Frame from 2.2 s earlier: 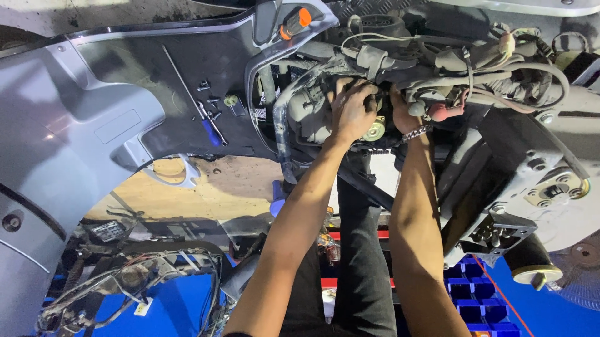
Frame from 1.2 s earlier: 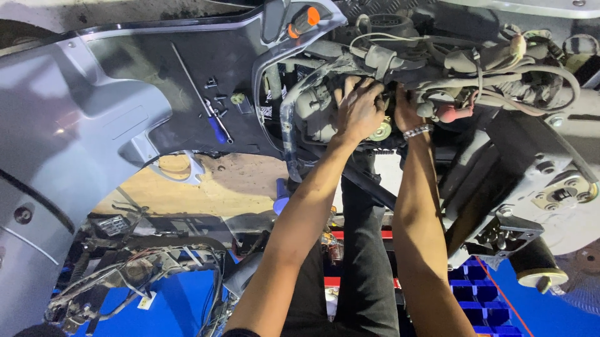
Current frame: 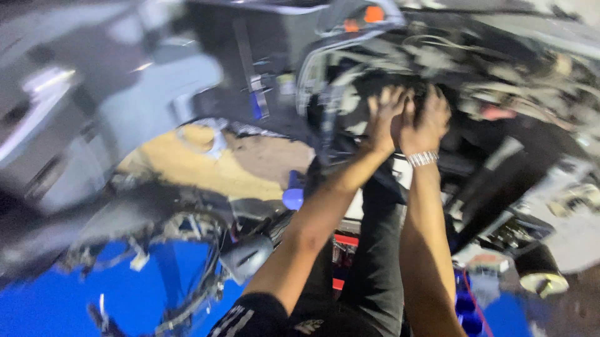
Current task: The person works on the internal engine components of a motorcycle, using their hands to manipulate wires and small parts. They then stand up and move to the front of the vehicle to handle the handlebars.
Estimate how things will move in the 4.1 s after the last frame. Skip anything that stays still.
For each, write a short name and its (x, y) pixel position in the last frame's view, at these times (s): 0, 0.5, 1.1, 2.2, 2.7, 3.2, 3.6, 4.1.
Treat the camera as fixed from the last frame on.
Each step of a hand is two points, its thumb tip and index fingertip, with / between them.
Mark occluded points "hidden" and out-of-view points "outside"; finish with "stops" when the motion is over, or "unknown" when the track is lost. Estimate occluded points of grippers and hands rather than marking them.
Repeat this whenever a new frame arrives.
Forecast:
black throttle grip: hidden (163, 173) (145, 179) (118, 220) stops
left hand: (403, 113)/(408, 92) (341, 163)/(337, 146) (328, 172)/(327, 160) (400, 120)/(394, 88) (423, 107)/(430, 98) (421, 104)/(428, 95) (419, 102)/(427, 97) (418, 106)/(425, 100)
right hand: (407, 108)/(424, 91) (157, 227)/(151, 189) (122, 214)/(138, 186) (399, 120)/(401, 118) (441, 99)/(452, 97) (442, 99)/(453, 102) (443, 96)/(453, 102) (446, 99)/(460, 102)

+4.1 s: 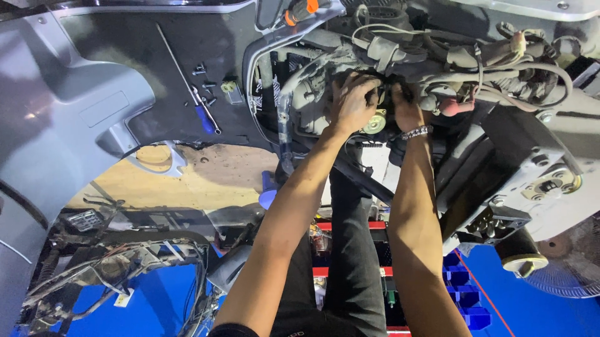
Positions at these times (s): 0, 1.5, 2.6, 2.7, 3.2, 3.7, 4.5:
left hand: (374, 94)/(380, 86) (376, 87)/(381, 78) outside outside outside (378, 87)/(384, 76) (379, 91)/(387, 83)
right hand: (402, 79)/(415, 79) (391, 60)/(398, 62) (393, 69)/(403, 63) (392, 69)/(405, 63) (399, 80)/(404, 71) (405, 80)/(408, 74) (400, 79)/(409, 75)

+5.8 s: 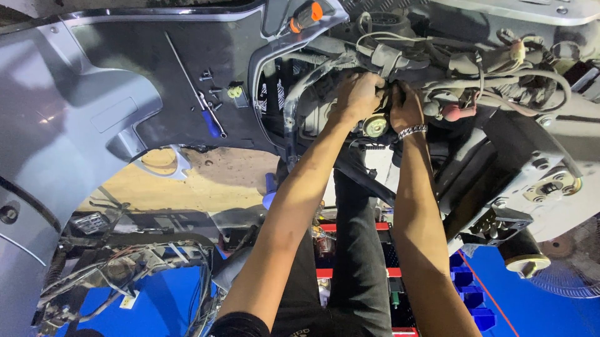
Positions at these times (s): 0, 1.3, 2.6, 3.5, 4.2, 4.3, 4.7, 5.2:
small silver wrench: (212, 114) (277, 178) (252, 136) (383, 106) (383, 102) (380, 100) (380, 107) hidden
left hand: (383, 93)/(381, 86) (267, 207)/(264, 201) (248, 137)/(244, 139) (386, 103)/(381, 81) (377, 107)/(378, 85) (373, 110)/(375, 82) (389, 100)/(388, 87) (377, 118)/(382, 108)
right hand: (394, 81)/(392, 82) (300, 246)/(298, 221) (328, 202)/(337, 186) (398, 134)/(395, 126) (399, 126)/(399, 117) (391, 122)/(394, 114) (394, 126)/(395, 121) (412, 99)/(415, 100)

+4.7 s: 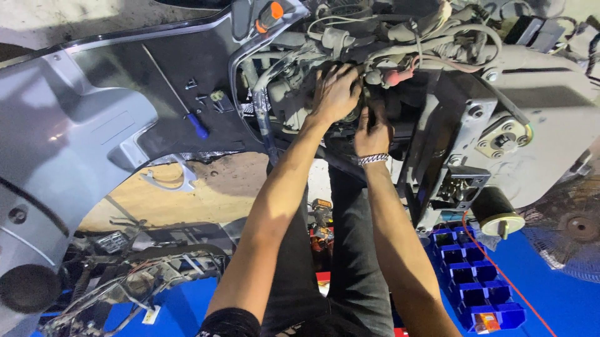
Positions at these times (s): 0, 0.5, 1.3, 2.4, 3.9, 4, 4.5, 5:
small silver wrench: (366, 95) hidden hidden (159, 291) (123, 328) (122, 328) (124, 319) (126, 320)
black throttle grip: (28, 289) (28, 289) (28, 289) (24, 313) (50, 258) (57, 259) (43, 290) (67, 270)
left hand: (362, 83)/(361, 71) (358, 104)/(361, 94) (370, 107)/(370, 98) (170, 276)/(172, 266) (141, 307)/(147, 300) (142, 309)/(147, 301) (144, 301)/(149, 292) (144, 300)/(151, 290)
right hand: (368, 106)/(370, 101) (388, 81)/(393, 82) (382, 86)/(384, 88) outside/(27, 306) (77, 298)/(99, 269) (82, 287)/(86, 273) outside/(49, 266) (74, 305)/(46, 254)

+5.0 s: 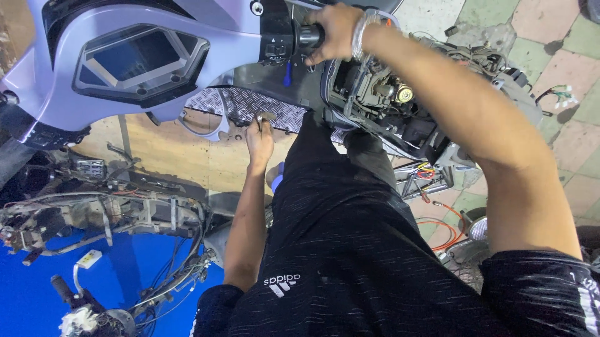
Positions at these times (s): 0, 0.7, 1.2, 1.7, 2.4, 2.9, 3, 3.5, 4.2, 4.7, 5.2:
small silver wrench: (260, 123) (258, 123) (259, 122) (257, 121) (284, 101) (291, 68) (299, 65) stops
black throttle grip: (323, 36) (324, 39) (329, 43) (325, 45) (319, 53) stops
left hand: (265, 124)/(275, 117) (263, 125)/(270, 119) (263, 124)/(270, 123) (261, 123)/(269, 120) (292, 98)/(290, 109) (295, 78)/(292, 78) (306, 72)/(300, 68) (396, 85)/(399, 79) (385, 100)/(386, 89) (373, 103)/(375, 93) (372, 104)/(374, 96)
right hand: (309, 58)/(308, 29) (312, 67)/(310, 23) (316, 63)/(318, 30) (320, 58)/(324, 33) (416, 129)/(424, 127) (400, 105)/(413, 95) (404, 100)/(416, 90) (407, 95)/(416, 88) (399, 102)/(415, 90) (396, 116)/(412, 106) (400, 109)/(402, 113)

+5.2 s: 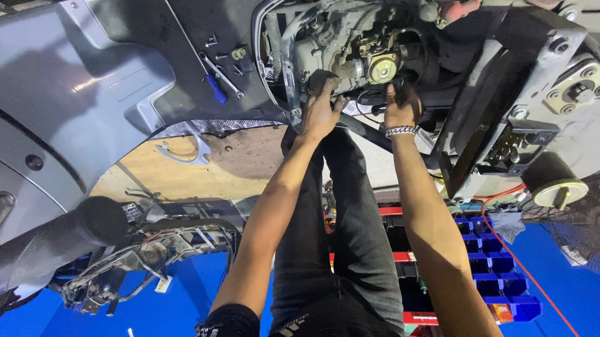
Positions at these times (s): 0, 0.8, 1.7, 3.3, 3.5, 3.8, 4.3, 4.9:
black throttle grip: (64, 239) (64, 239) (54, 171) (7, 246) (7, 246) (7, 246) (7, 246) hidden
left hand: (340, 99)/(338, 85) (336, 129)/(335, 117) (139, 162)/(101, 141) outside outside (586, 45)/(575, 14) (558, 47)/(574, 4) (340, 189)/(339, 178)
right hand: (389, 84)/(396, 87) (372, 107)/(391, 100) (433, 181)/(454, 178) (377, 110)/(381, 98) (380, 104)/(389, 94) (363, 113)/(363, 114) (491, 228)/(510, 223) (438, 155)/(450, 126)

